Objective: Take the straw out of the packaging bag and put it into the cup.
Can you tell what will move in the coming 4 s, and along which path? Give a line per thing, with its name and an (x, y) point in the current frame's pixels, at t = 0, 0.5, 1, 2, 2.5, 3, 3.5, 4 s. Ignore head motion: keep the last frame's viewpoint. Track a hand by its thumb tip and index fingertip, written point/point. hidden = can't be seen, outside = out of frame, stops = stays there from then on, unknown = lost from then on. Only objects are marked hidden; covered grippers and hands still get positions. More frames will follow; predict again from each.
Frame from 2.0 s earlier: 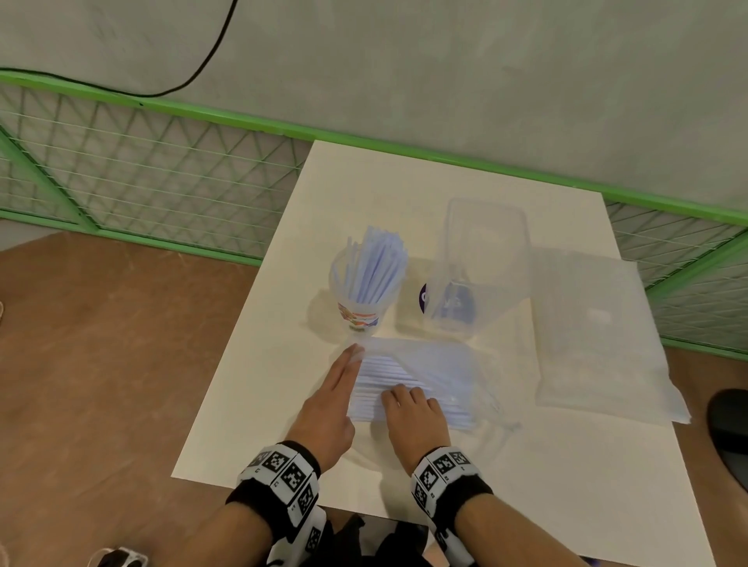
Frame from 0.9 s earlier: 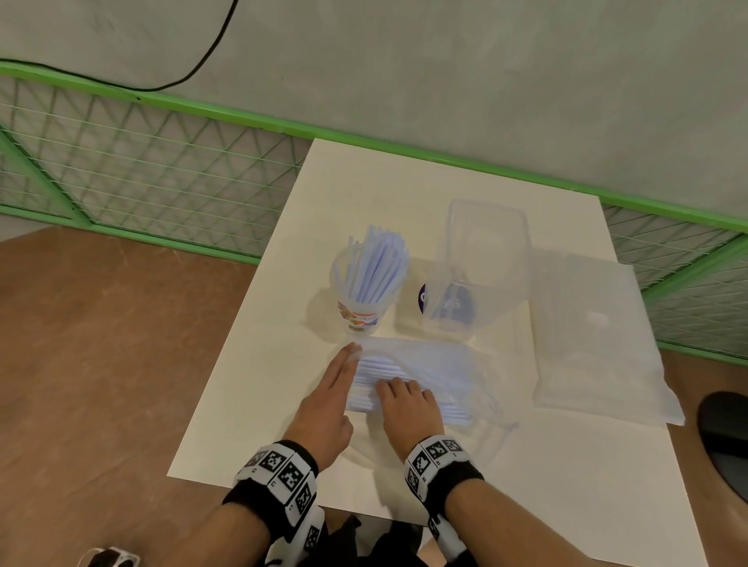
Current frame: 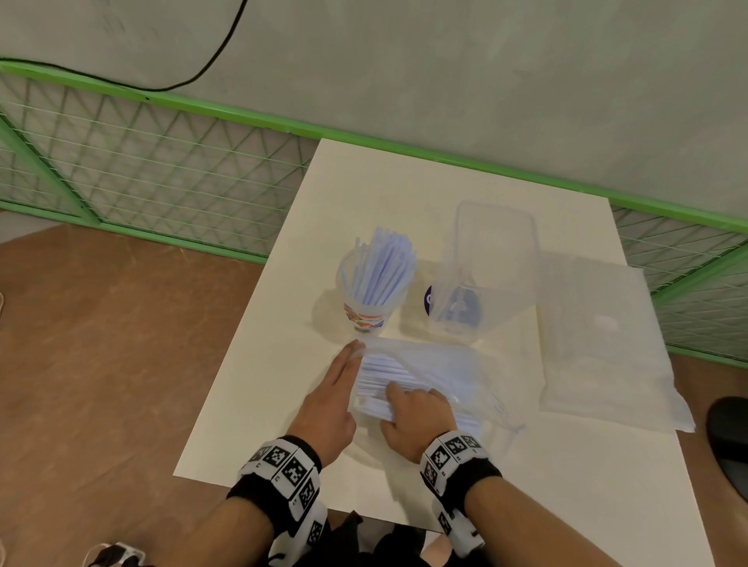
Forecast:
bunch of pale blue wrapped straws: (416, 413) (424, 405) (432, 415) hidden hidden hidden hidden hidden
right hand: (383, 412)/(390, 395) (394, 400)/(399, 407) (417, 402)/(425, 418) (389, 222)/(415, 182) (347, 263)/(372, 214) (344, 258)/(347, 228) (403, 430)/(384, 399) (411, 453)/(399, 416)

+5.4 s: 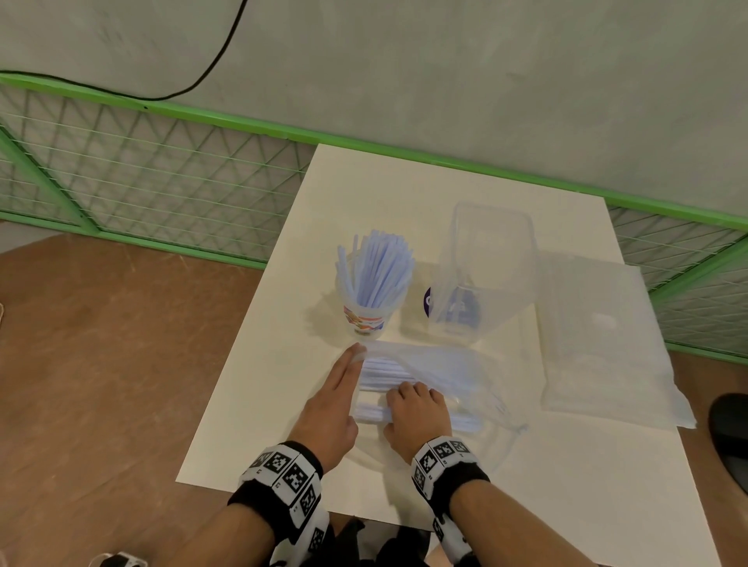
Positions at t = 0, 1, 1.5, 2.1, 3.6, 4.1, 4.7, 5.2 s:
bunch of pale blue wrapped straws: (415, 417) (429, 405) (439, 225) hidden hidden hidden hidden hidden
right hand: (394, 413)/(392, 392) (406, 407)/(421, 425) (411, 218)/(407, 231) (365, 273)/(383, 227) (396, 436)/(381, 407) (392, 428)/(384, 401) (392, 399)/(381, 388) (384, 402)/(385, 387)

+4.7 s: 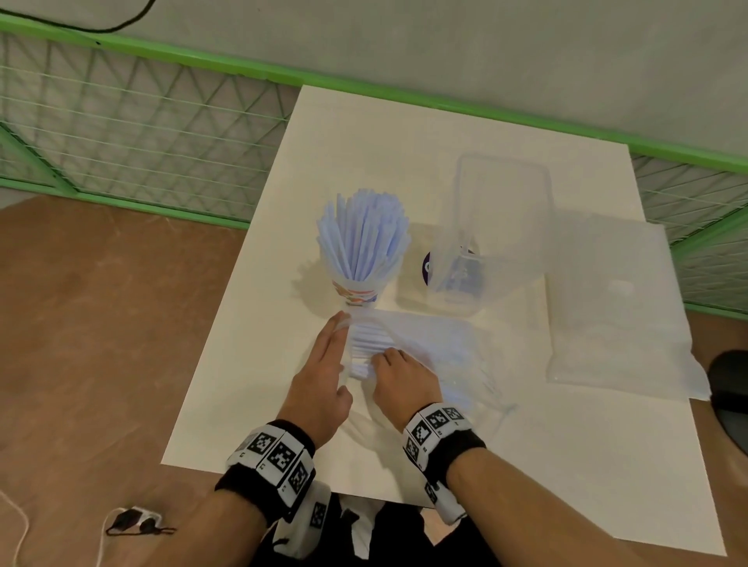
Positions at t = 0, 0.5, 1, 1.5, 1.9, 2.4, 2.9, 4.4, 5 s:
bunch of pale blue wrapped straws: hidden (411, 383) (406, 378) (434, 396) (435, 328) (385, 211) hidden hidden hidden
left hand: (339, 393)/(352, 319) (337, 389)/(349, 318) (335, 388)/(354, 317) (341, 392)/(354, 318) (340, 396)/(354, 322) (342, 397)/(362, 319) (345, 393)/(362, 319) (350, 400)/(376, 326) (347, 399)/(371, 324)
right hand: (387, 375)/(376, 363) (379, 379)/(379, 363) (378, 372)/(393, 389) (411, 376)/(422, 380) (426, 308)/(432, 321) (361, 199)/(371, 207) (345, 271)/(353, 218) (411, 393)/(396, 360) (411, 406)/(402, 393)

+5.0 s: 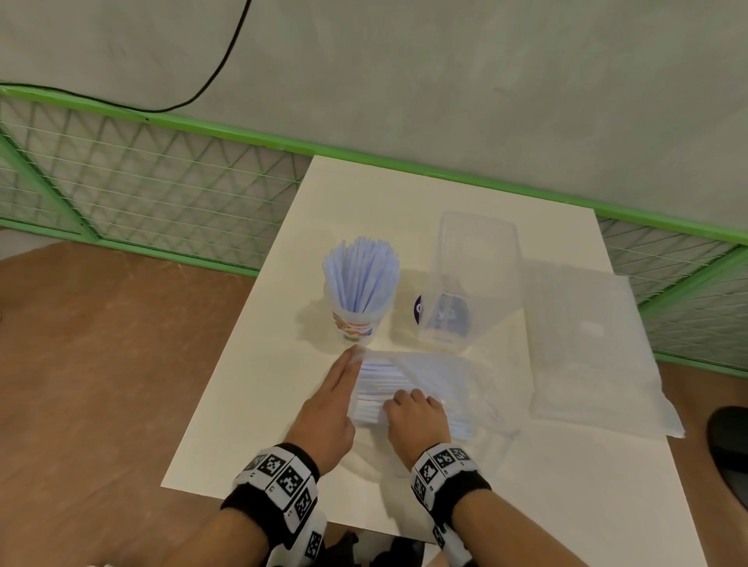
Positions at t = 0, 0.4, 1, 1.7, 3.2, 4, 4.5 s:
bunch of pale blue wrapped straws: hidden (410, 426) (411, 428) (410, 411) (394, 234) hidden hidden
left hand: (343, 420)/(366, 350) (342, 418)/(363, 345) (343, 416)/(362, 344) (334, 413)/(351, 341) (334, 415)/(351, 343) (333, 414)/(350, 341) (332, 408)/(348, 340)
right hand: (402, 435)/(394, 423) (406, 471)/(400, 445) (394, 425)/(391, 417) (393, 409)/(393, 399) (375, 223)/(382, 233) (351, 286)/(361, 235) (337, 300)/(333, 259)

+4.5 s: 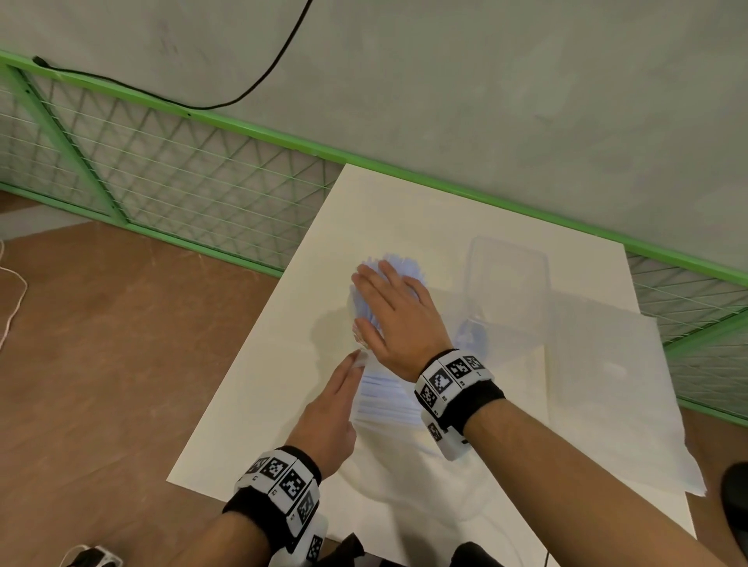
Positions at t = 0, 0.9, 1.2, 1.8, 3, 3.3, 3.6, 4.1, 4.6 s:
bunch of pale blue wrapped straws: hidden hidden hidden (415, 436) (417, 444) (419, 450) (436, 454) (446, 438) (465, 366)
left hand: (343, 424)/(366, 357) (363, 427)/(395, 358) (352, 427)/(390, 359) (344, 431)/(382, 361) (346, 437)/(377, 365) (347, 442)/(379, 369) (349, 440)/(377, 367) (352, 435)/(380, 360) (350, 428)/(379, 357)
right hand: (361, 316)/(361, 274) (404, 465)/(396, 427) (400, 465)/(395, 439) (404, 439)/(395, 423) (390, 442)/(391, 426) (389, 444)/(389, 426) (390, 441)/(399, 425) (422, 435)/(442, 453) (452, 348)/(456, 356)

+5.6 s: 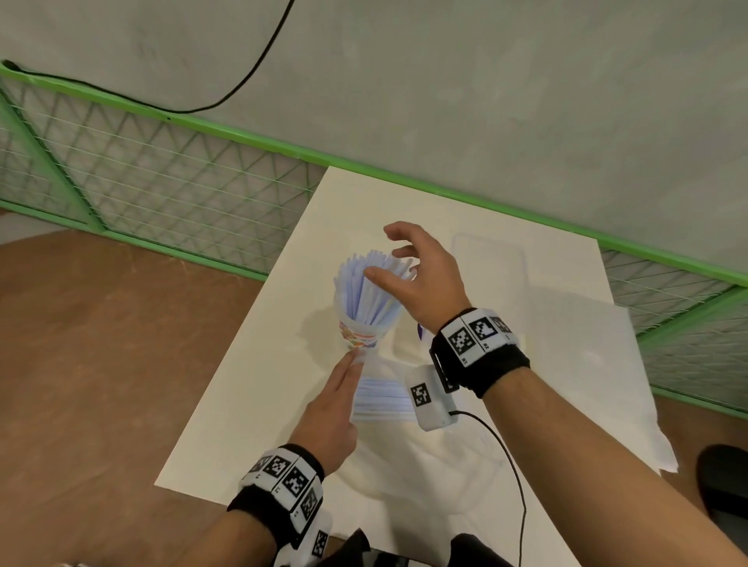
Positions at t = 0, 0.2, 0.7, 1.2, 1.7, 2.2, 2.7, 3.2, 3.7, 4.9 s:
bunch of pale blue wrapped straws: hidden hidden hidden hidden hidden hidden hidden hidden (409, 429) (440, 378)
right hand: (369, 266)/(387, 230) (389, 251)/(409, 213) (352, 323)/(362, 274) (349, 302)/(353, 258) (376, 405)/(361, 402) (393, 466)/(384, 432) (391, 417)/(380, 395) (387, 416)/(376, 394) (385, 422)/(378, 407) (416, 366)/(425, 387)

